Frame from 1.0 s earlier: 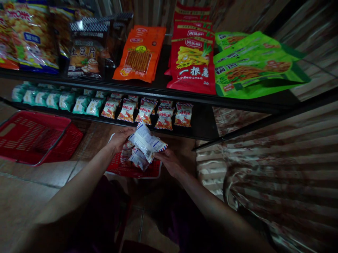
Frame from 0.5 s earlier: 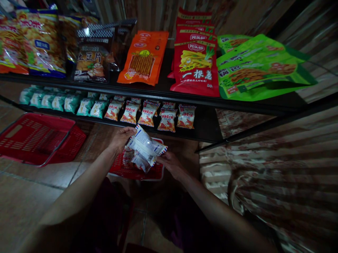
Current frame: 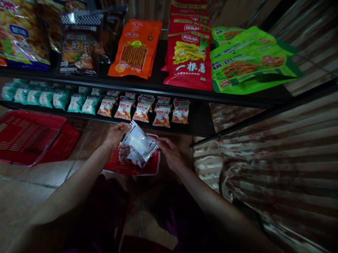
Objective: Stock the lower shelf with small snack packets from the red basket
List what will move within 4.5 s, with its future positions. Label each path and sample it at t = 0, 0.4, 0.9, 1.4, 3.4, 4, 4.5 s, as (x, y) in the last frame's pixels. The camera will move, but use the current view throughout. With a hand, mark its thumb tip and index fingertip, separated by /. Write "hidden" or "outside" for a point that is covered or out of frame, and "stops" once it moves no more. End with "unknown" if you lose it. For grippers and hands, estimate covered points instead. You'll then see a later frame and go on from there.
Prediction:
small white and orange snack packet: (140, 142) (142, 140) (148, 131) (148, 132) (155, 132) stops
left hand: (133, 127)/(130, 128) (133, 125)/(131, 127) (144, 134)/(143, 133) (145, 137)/(144, 131) (145, 137)/(149, 130) (147, 139)/(151, 132) (147, 137)/(147, 136)
right hand: (156, 142)/(157, 142) (158, 142)/(160, 143) (161, 140)/(163, 141) (159, 142)/(160, 142) (155, 145)/(154, 134) (159, 141)/(160, 133) unknown

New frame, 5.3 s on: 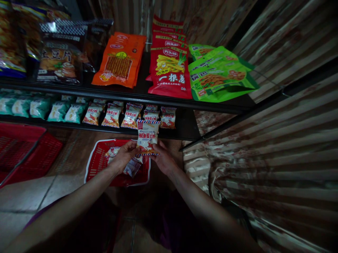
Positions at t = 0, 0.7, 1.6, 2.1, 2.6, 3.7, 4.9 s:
small white and orange snack packet: (148, 137) (158, 141) (167, 139) (176, 122) (171, 120) stops
left hand: (143, 148)/(141, 146) (160, 151)/(155, 148) (161, 148)/(161, 144) (168, 131)/(167, 124) (168, 133)/(166, 123) (170, 138)/(172, 124) (170, 137)/(172, 124)
right hand: (153, 145)/(153, 140) (163, 148)/(164, 141) (171, 148)/(173, 138) (177, 132)/(179, 126) (174, 130)/(175, 124) (178, 122)/(175, 123) (176, 117)/(174, 114)

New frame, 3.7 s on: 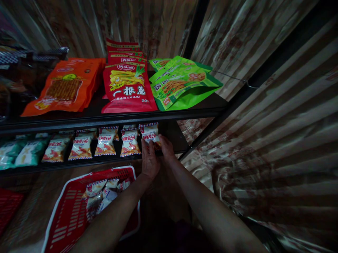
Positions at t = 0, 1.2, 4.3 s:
left hand: (153, 156)/(151, 140) (153, 155)/(151, 140) (149, 150)/(154, 138)
right hand: (159, 136)/(156, 137) (157, 130)/(155, 127) (153, 131)/(154, 127)

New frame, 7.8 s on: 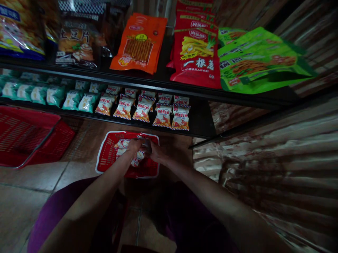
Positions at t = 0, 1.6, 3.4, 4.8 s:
small white and orange snack packet: (144, 146) (140, 138) (142, 138) (157, 124)
left hand: (145, 140)/(144, 141) (131, 121)/(126, 128) (132, 120)/(128, 121) (153, 140)/(154, 135)
right hand: (144, 155)/(144, 140) (149, 147)/(149, 138) (149, 147)/(149, 139) (161, 136)/(163, 134)

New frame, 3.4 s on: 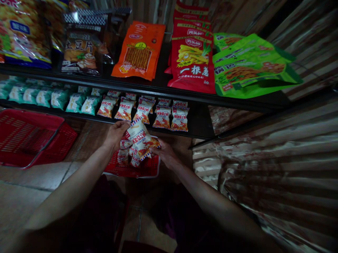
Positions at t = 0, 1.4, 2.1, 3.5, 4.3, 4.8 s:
small white and orange snack packet: (142, 140) (156, 127) (157, 126) (158, 122) (144, 129) (142, 130)
left hand: (133, 123)/(128, 124) (153, 142)/(153, 137) (153, 142)/(153, 137) (155, 133)/(153, 127) (138, 123)/(144, 124) (134, 123)/(140, 122)
right hand: (148, 148)/(149, 140) (159, 138)/(162, 136) (161, 139)/(163, 132) (164, 139)/(163, 132) (154, 150)/(145, 141) unknown

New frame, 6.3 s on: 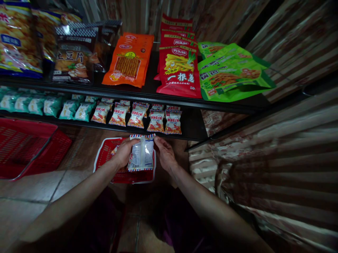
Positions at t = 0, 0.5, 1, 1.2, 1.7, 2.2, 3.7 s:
small white and orange snack packet: (142, 153) (147, 156) (139, 148) (137, 145) (135, 143) (148, 135) (166, 137)
left hand: (140, 140)/(140, 140) (145, 143)/(143, 143) (132, 134)/(133, 136) (129, 132)/(130, 133) (124, 130)/(127, 133) (132, 132)/(132, 132) (159, 133)/(155, 132)
right hand: (155, 139)/(153, 139) (156, 138)/(156, 139) (150, 146)/(147, 143) (148, 148)/(144, 146) (139, 160)/(134, 148) (158, 138)/(154, 136) (176, 143)/(173, 140)

